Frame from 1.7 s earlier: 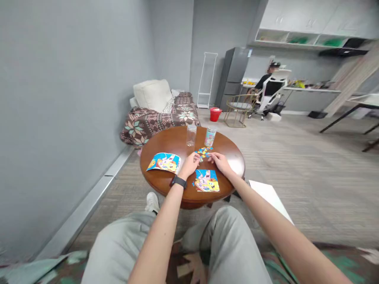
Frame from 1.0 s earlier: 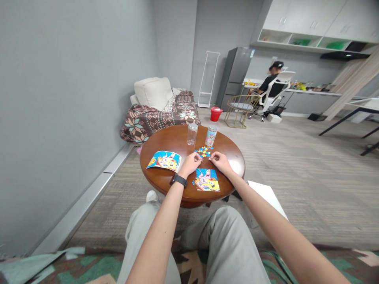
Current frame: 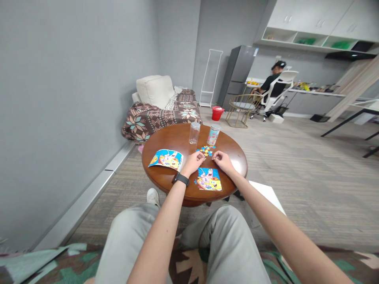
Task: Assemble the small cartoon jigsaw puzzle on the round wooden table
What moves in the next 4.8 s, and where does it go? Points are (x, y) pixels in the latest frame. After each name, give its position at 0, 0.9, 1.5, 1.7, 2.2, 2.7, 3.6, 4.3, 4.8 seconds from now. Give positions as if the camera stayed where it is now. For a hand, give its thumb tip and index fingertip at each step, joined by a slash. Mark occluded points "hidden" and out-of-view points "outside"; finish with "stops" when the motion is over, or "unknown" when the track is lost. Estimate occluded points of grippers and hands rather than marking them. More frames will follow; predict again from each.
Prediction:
left hand: (203, 159)/(204, 159) (206, 161)/(204, 161) (207, 161)/(207, 162) (206, 157)/(206, 161) (204, 157)/(206, 161) (205, 158)/(206, 162) (209, 165)/(206, 163) (212, 172)/(212, 169) (226, 183)/(222, 170)

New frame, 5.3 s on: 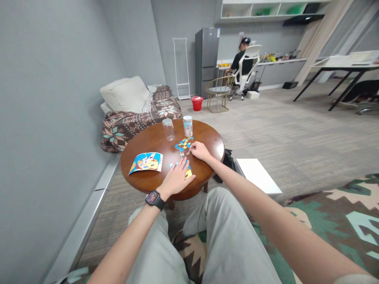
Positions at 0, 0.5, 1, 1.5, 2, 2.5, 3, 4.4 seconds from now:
left hand: (194, 176)/(190, 163) (201, 173)/(197, 160) (198, 172)/(193, 159) (196, 174)/(193, 161) (178, 169)/(184, 161) (187, 172)/(184, 161) (187, 169)/(186, 164) (179, 172)/(185, 164)

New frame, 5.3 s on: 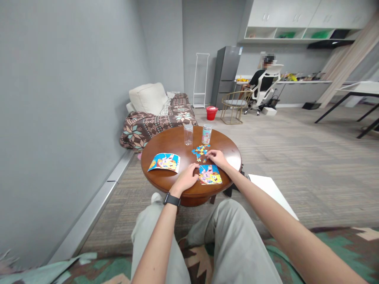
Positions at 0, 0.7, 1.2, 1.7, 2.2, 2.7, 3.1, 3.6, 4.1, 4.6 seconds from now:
small blue jigsaw piece: hidden hidden hidden hidden (205, 158) (207, 155) (198, 165) (198, 169) (197, 169) (203, 160)
left hand: (195, 175)/(201, 169) (193, 172)/(198, 166) (192, 171)/(197, 167) (192, 171)/(198, 168) (192, 171)/(198, 168) (192, 171)/(198, 175) (193, 174)/(198, 180) (193, 174)/(198, 179) stops
right hand: (209, 157)/(205, 157) (206, 160)/(204, 159) (207, 161)/(204, 159) (206, 161)/(204, 160) (204, 161)/(205, 160) (207, 156)/(205, 156) (199, 166)/(198, 167) (199, 171)/(198, 171) (199, 169)/(198, 171) (207, 161)/(204, 161)

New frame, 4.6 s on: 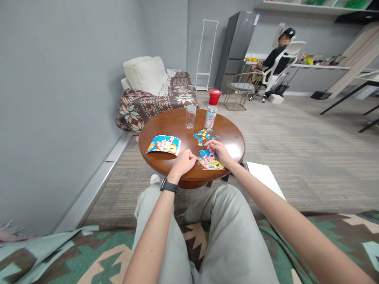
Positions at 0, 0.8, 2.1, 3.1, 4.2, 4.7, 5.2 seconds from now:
small blue jigsaw piece: (205, 144) (223, 145) hidden hidden hidden hidden hidden
small blue jigsaw piece: hidden hidden (200, 138) (204, 143) (199, 152) stops
right hand: (210, 146)/(206, 146) (229, 140)/(225, 145) (200, 142)/(201, 142) (205, 144)/(205, 145) (200, 152)/(199, 154) stops

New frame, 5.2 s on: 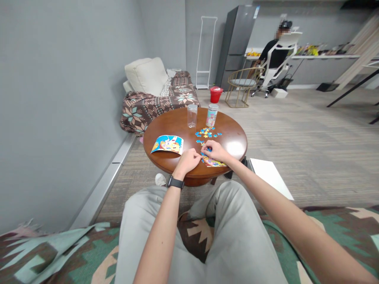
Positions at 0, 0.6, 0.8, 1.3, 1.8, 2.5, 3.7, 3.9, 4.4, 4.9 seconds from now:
small blue jigsaw piece: (202, 151) (211, 141) (211, 140) (221, 133) (219, 134) (218, 137) hidden hidden hidden hidden
left hand: (199, 156)/(202, 159) (198, 155)/(203, 158) (197, 155)/(203, 159) (196, 157)/(202, 158) (194, 157)/(198, 155) (197, 143)/(196, 143) (199, 144)/(199, 138) (200, 144)/(199, 136) (200, 143)/(199, 137) (200, 144)/(202, 139)
right hand: (203, 152)/(203, 153) (213, 144)/(212, 139) (215, 142)/(213, 140) (224, 137)/(222, 135) (224, 140)/(219, 133) (220, 138)/(218, 136) (221, 138)/(219, 138) (221, 138)/(219, 137) (216, 134)/(211, 131) (218, 134)/(212, 133)

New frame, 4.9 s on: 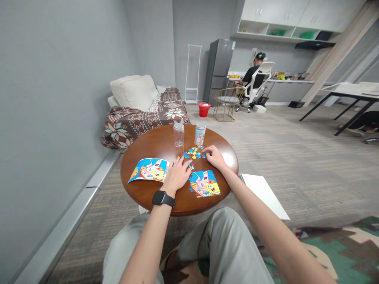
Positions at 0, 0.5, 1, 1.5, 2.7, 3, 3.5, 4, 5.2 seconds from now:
small multicoloured jigsaw piece: hidden hidden hidden hidden (188, 154) (188, 156) (191, 159) (192, 163) (189, 170)
left hand: (189, 168)/(191, 161) (188, 168)/(187, 159) (189, 169)/(192, 165) (189, 168)/(188, 161) (182, 166)/(184, 160) (182, 167)/(184, 161) (182, 166)/(188, 169) (181, 167)/(188, 172) (182, 167)/(188, 173)
right hand: (208, 153)/(202, 152) (213, 154)/(206, 150) (205, 155)/(197, 153) (198, 155)/(196, 154) (189, 158)/(188, 156) (187, 157)/(189, 158) (191, 161)/(191, 160) (191, 165)/(192, 163) (190, 173)/(189, 170)

